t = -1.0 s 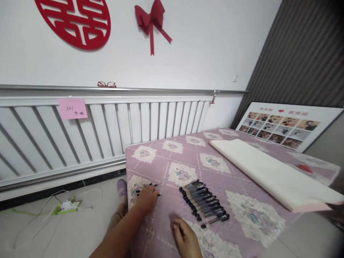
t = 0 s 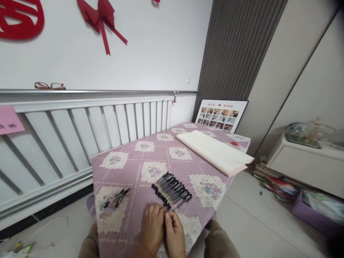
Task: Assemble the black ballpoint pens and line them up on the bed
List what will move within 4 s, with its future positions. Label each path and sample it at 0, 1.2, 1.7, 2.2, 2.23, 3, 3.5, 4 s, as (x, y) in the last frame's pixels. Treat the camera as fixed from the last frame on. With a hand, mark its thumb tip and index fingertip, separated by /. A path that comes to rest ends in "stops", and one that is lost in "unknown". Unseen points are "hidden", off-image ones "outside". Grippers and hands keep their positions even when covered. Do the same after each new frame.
black ballpoint pen: (180, 204) (163, 221) (159, 226) (159, 226) (159, 227) (159, 228) (158, 229) (156, 232)
left hand: (163, 214)/(167, 214) (145, 230)/(148, 233) (153, 231)/(157, 226) (154, 230)/(156, 232) (155, 230)/(157, 232) (155, 233)/(157, 234) (155, 232)/(157, 230) (155, 234)/(153, 234)
right hand: (166, 213)/(162, 217) (178, 212)/(174, 210) (162, 220)/(159, 220) (161, 222)/(162, 228) (162, 222)/(162, 228) (161, 224)/(164, 231) (162, 224)/(162, 229) (158, 227)/(163, 236)

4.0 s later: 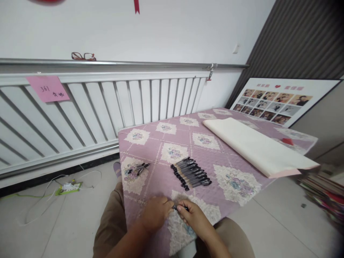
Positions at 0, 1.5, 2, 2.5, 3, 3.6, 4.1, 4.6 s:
right hand: (177, 205)/(180, 213) (168, 203)/(172, 213) (170, 208)/(172, 208) (170, 204)/(174, 215) (170, 207)/(173, 206) (170, 204)/(174, 217) (171, 212)/(176, 211) (171, 204)/(172, 218)

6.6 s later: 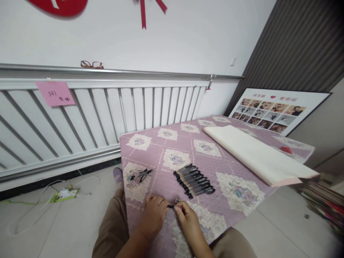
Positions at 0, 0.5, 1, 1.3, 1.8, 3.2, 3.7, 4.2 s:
left hand: (167, 206)/(169, 207) (166, 206)/(169, 206) (166, 206)/(169, 206) (166, 206)/(169, 206) (165, 206)/(169, 205) (168, 207)/(170, 205) (174, 216)/(174, 206) (177, 212)/(175, 207)
right hand: (176, 206)/(175, 211) (176, 206)/(176, 211) (176, 206)/(176, 210) (176, 205)/(176, 210) (177, 206)/(177, 210) (183, 208)/(180, 201) (185, 208)/(181, 203) (185, 208)/(180, 205)

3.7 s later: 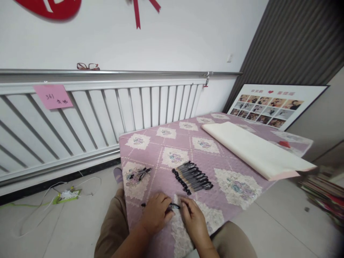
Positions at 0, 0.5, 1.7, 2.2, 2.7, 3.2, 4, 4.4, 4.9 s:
black ballpoint pen: (168, 206) (164, 203) (145, 175) (144, 177) (145, 174) stops
black ballpoint pen: (200, 189) (200, 189) (200, 189) (200, 189) (200, 189) (200, 189) (181, 200) (183, 208) (185, 209)
left hand: (172, 212)/(173, 202) (176, 208)/(174, 203) (151, 175)/(150, 173) (143, 180)/(143, 178) (143, 176)/(142, 176) (186, 193)/(186, 193) (171, 207)/(172, 210) (179, 213)/(181, 211) (183, 212)/(185, 215)
right hand: (183, 203)/(179, 199) (183, 204)/(178, 201) (182, 203)/(178, 202) (182, 203)/(178, 202) (182, 204)/(178, 203) (200, 200)/(194, 201) (204, 199)/(200, 197) (193, 201)/(189, 201) (191, 204)/(188, 203)

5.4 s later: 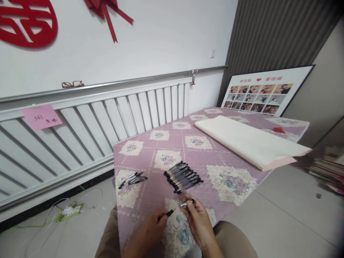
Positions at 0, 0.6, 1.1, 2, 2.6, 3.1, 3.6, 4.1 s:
black ballpoint pen: (166, 215) (162, 215) (165, 216) (164, 215) (163, 216) (163, 215) (163, 213) (161, 205)
left hand: (167, 216)/(174, 217) (159, 217)/(165, 215) (163, 218)/(167, 215) (161, 216)/(164, 216) (161, 217)/(164, 217) (161, 217)/(165, 217) (159, 217)/(163, 216) (160, 207)/(166, 203)
right hand: (187, 200)/(185, 197) (176, 205)/(173, 204) (170, 210)/(170, 221) (169, 214)/(167, 213) (169, 214)/(168, 215) (169, 214)/(169, 216) (174, 211)/(172, 209) (178, 205)/(175, 204)

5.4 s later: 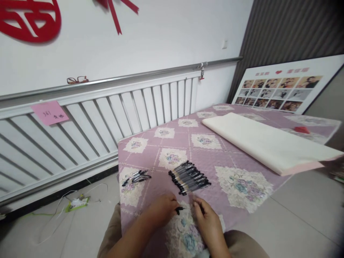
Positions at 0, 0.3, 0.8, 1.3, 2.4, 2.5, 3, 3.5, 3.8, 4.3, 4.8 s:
black ballpoint pen: (174, 209) (171, 209) (146, 192) (141, 184) (138, 201) (138, 201) (137, 195) (135, 185) stops
left hand: (176, 212)/(181, 211) (173, 212)/(175, 211) (149, 193)/(152, 190) (144, 184)/(146, 182) (190, 197)/(190, 196) (185, 201)/(187, 199) (143, 207)/(146, 200) (144, 192)/(145, 187) (149, 195)/(152, 191) (188, 197)/(188, 195) (188, 198)/(189, 196)
right hand: (195, 203)/(192, 200) (194, 203)/(191, 200) (193, 204)/(189, 200) (191, 204)/(188, 201) (203, 201)/(199, 197) (203, 201)/(199, 197) (195, 202)/(193, 198) (194, 204)/(191, 199) (197, 202)/(195, 198) (205, 201)/(201, 197) (205, 200)/(202, 197)

